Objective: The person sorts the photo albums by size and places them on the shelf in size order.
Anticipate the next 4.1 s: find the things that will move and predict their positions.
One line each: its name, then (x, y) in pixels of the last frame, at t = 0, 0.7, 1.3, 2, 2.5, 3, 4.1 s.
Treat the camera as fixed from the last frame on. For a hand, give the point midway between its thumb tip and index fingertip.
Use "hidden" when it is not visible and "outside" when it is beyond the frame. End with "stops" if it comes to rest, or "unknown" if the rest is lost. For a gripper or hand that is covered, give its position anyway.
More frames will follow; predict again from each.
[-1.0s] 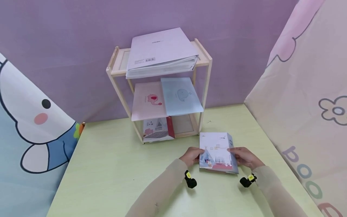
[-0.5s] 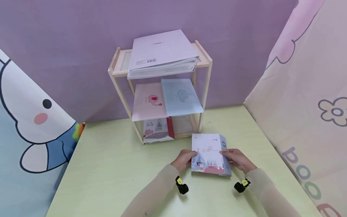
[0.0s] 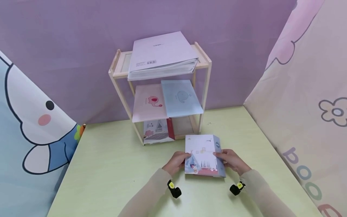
small blue and white illustrated photo album: (204, 156) (197, 155) (191, 153) (185, 148) (183, 145) (180, 141) (178, 133)
left hand: (191, 156) (184, 156) (178, 154) (172, 150) (170, 146) (167, 143) (165, 134)
right hand: (213, 154) (207, 154) (202, 152) (196, 146) (194, 142) (191, 139) (188, 130)

